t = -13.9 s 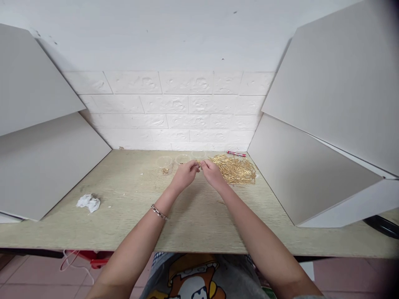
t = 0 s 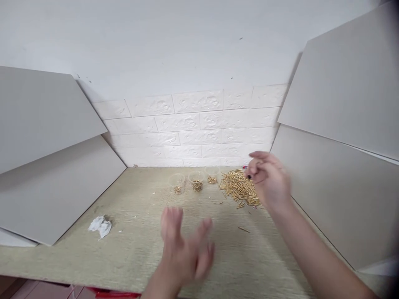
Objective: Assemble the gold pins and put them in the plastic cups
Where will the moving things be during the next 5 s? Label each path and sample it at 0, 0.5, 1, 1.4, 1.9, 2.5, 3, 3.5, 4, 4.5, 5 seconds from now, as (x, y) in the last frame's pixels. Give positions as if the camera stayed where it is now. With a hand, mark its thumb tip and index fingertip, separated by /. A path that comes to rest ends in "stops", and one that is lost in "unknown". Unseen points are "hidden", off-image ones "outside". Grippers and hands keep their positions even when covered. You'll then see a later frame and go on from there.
clear plastic cup with small gold parts: (178, 185) (178, 185) (181, 176) (179, 175) (180, 184) stops
left hand: (203, 212)/(202, 193) (179, 172)/(180, 177) (179, 178)/(179, 173) (179, 179)/(179, 177) (180, 189)/(180, 188) (183, 190)/(178, 191) (179, 188)/(172, 192) (179, 182)/(179, 185) (180, 176)/(180, 178) (175, 169)/(173, 168) (184, 169)/(186, 172)
right hand: (252, 167)/(244, 160) (236, 184)/(227, 179) (226, 193)/(216, 191) (223, 196)/(213, 195) (219, 203)/(209, 200) (218, 205)/(207, 202) (216, 207)/(206, 204) (216, 207)/(207, 204) (221, 198)/(212, 196) (224, 202)/(223, 205) (221, 197)/(219, 200)

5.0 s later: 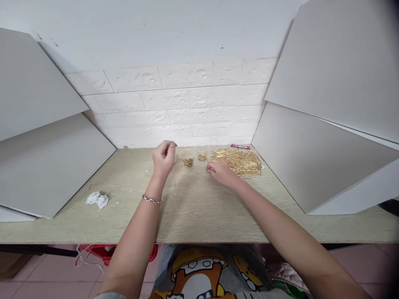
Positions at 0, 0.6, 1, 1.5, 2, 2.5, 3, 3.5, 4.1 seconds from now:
left hand: (173, 145)/(175, 148) (205, 164)/(206, 163) (206, 164)/(207, 163) (206, 163)/(208, 162) (202, 159)/(202, 159) (202, 160)/(202, 161) (207, 163)/(207, 165) stops
right hand: (209, 171)/(207, 173) (205, 162)/(205, 164) (206, 163)/(205, 163) (206, 162)/(205, 165) (207, 174)/(205, 175) (205, 174)/(203, 177) (207, 163)/(205, 165) stops

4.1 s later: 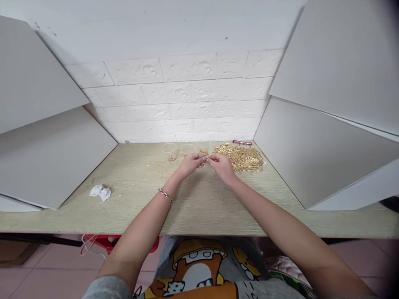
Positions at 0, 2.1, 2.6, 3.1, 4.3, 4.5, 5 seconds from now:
small gold pin: (206, 158) (210, 167) (208, 165) (205, 157) stops
left hand: (208, 159)/(207, 162) (209, 167)/(210, 170) (208, 167)/(209, 169) (205, 159)/(205, 164) (205, 159)/(205, 161) (205, 159)/(205, 161) (206, 160)/(205, 165)

